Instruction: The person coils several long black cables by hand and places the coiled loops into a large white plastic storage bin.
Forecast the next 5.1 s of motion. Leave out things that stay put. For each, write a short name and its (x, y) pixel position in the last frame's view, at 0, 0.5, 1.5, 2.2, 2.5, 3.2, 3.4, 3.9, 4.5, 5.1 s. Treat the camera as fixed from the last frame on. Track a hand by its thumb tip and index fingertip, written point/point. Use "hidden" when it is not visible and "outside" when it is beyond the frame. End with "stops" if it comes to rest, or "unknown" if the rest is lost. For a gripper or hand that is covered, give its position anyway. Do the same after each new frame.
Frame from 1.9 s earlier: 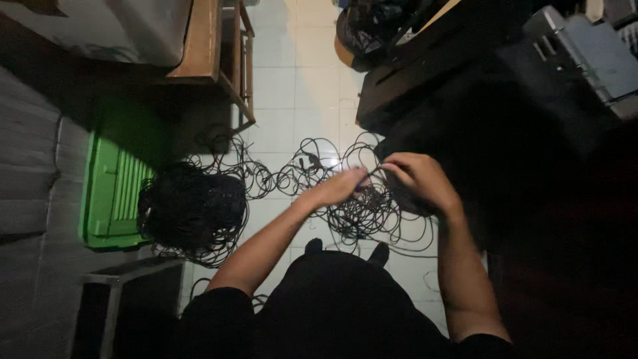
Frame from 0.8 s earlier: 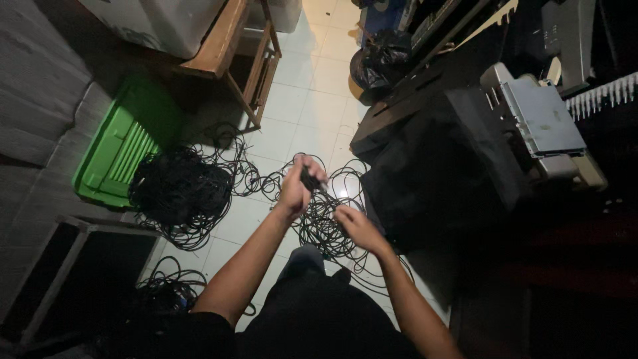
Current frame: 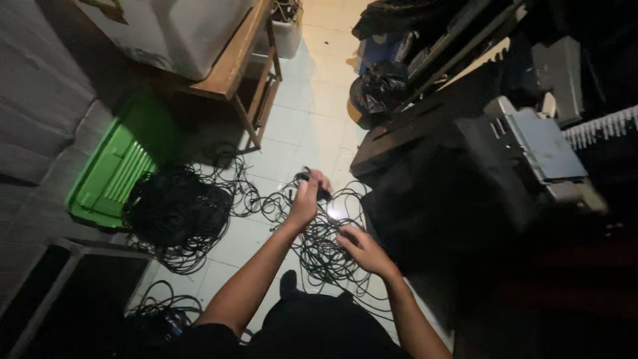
long black cable: (314, 185) (320, 210) (249, 151) (237, 140) (238, 137) (232, 128) (294, 163) (288, 152) (328, 191) (253, 134)
left hand: (309, 172)/(321, 186) (311, 190)/(320, 217) (254, 141)/(262, 150) (209, 117)/(229, 132) (264, 152)/(264, 144) (262, 119)/(260, 124) (313, 174)/(303, 187) (286, 129)/(293, 145) (328, 206)/(326, 204) (234, 123)/(246, 133)
right hand: (340, 238)/(340, 230) (335, 195)/(330, 199) (312, 236)/(313, 230) (288, 211)/(291, 203) (301, 193)/(302, 187) (306, 211)/(306, 207) (343, 179)/(342, 172) (328, 219)/(327, 213) (357, 193)/(357, 187) (338, 211)/(335, 210)

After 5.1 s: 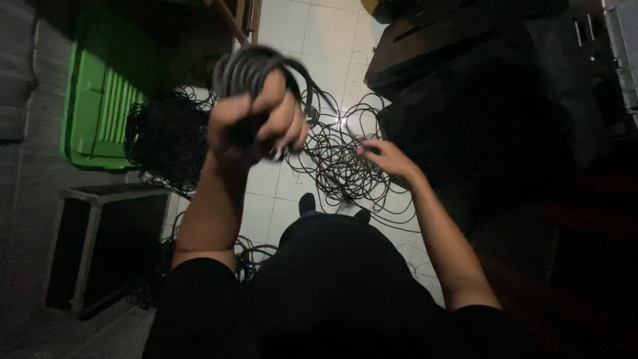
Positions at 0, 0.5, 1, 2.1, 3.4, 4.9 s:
long black cable: (257, 85) (333, 143) (201, 118) (301, 108) (326, 145) (252, 53)
left hand: (241, 110)/(259, 117) (343, 163)/(332, 164) (128, 186)/(160, 178) (277, 138)/(276, 146) (294, 167)/(297, 167) (290, 74)/(278, 90)
right hand: (363, 155)/(359, 153) (425, 116)/(422, 108) (357, 164)/(359, 167) (349, 161)/(352, 178) (357, 146)/(357, 157) (379, 171)/(382, 171)

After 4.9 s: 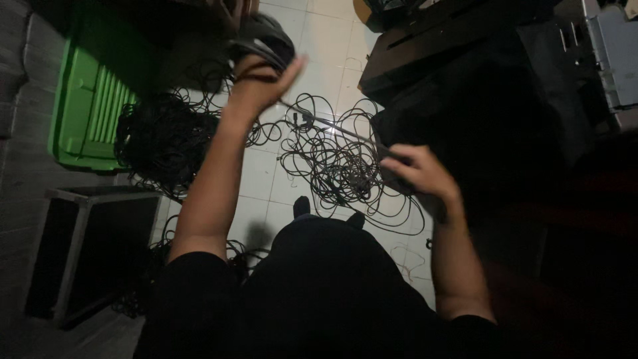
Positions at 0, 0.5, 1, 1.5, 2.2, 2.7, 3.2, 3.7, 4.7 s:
long black cable: (263, 45) (343, 163) (251, 99) (263, 75) (345, 150) (293, 99) (270, 94) (310, 109) (308, 98)
left hand: (299, 67)/(285, 84) (340, 207)/(340, 199) (236, 155)/(250, 153) (277, 55)/(295, 68) (338, 186)/(337, 185) (273, 110)/(276, 121) (251, 96)/(251, 107) (303, 130)/(295, 139) (330, 110)/(326, 109)
right hand: (384, 164)/(387, 165) (383, 149)/(379, 142) (379, 159)/(380, 148) (378, 165)/(371, 175) (370, 156)/(368, 141) (390, 131)/(390, 115) (472, 104)/(475, 106) (451, 96)/(473, 70) (357, 114)/(358, 108)

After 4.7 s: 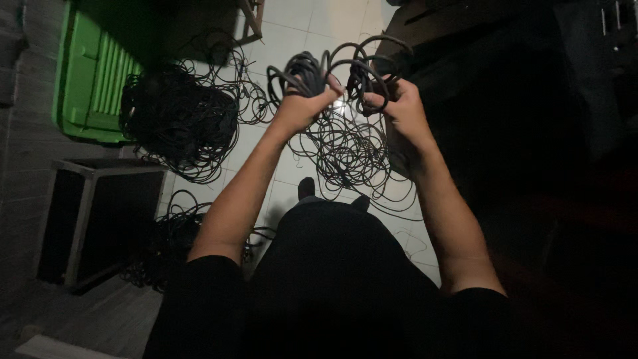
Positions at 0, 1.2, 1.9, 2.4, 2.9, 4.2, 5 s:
long black cable: (317, 76) (350, 85) (330, 68) (355, 72) (342, 74) (321, 77) (332, 77)
left hand: (340, 90)/(336, 89) (369, 95)/(371, 96) (351, 80)/(343, 80) (378, 85)/(361, 101) (363, 91)/(349, 91) (341, 88)/(343, 83) (354, 107)/(340, 112)
right hand: (369, 96)/(370, 89) (398, 88)/(389, 92) (412, 91)/(403, 100) (398, 83)/(389, 90) (390, 98)/(384, 94) (415, 88)/(403, 80) (427, 68)/(421, 44)

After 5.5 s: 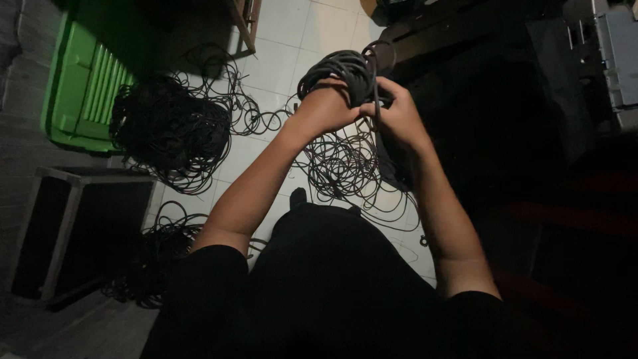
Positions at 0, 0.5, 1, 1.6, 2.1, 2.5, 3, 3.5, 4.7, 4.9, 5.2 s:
long black cable: (344, 76) (350, 70) (359, 74) (374, 73) (367, 83) (384, 73) (397, 82) (395, 92) (327, 22) (316, 23) (351, 76)
left hand: (367, 110)/(355, 100) (360, 108)/(361, 105) (370, 116)/(365, 98) (387, 98)/(377, 84) (349, 86)/(343, 68) (301, 91)/(296, 71) (381, 90)/(382, 70) (365, 88)/(404, 87) outside outside/(300, 4) (332, 70)/(352, 52)
right hand: (363, 107)/(362, 88) (366, 88)/(362, 79) (373, 86)/(372, 80) (379, 89)/(382, 73) (367, 99)/(373, 79) (396, 90)/(404, 62) (419, 93)/(407, 72) (414, 84)/(400, 66) (374, 129)/(365, 137) (380, 121)/(372, 130) (413, 81)/(408, 91)

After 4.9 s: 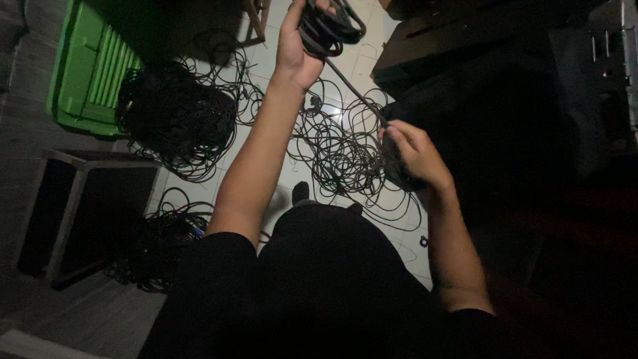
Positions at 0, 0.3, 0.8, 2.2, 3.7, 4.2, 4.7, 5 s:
long black cable: (331, 26) (364, 81) (381, 88) (357, 120) (308, 38) (369, 133) (357, 80) (326, 53)
left hand: outside/(316, 5) (345, 79)/(367, 60) (381, 114)/(381, 105) (363, 141)/(353, 134) (295, 11)/(299, 18) (374, 158)/(363, 156) (357, 76)/(363, 84) (318, 38)/(325, 44)
right hand: (390, 130)/(381, 137) (427, 89)/(421, 99) (394, 113)/(383, 114) (380, 136)/(382, 118) (395, 130)/(395, 136) (404, 104)/(401, 115) (364, 141)/(362, 130) (392, 125)/(373, 135)

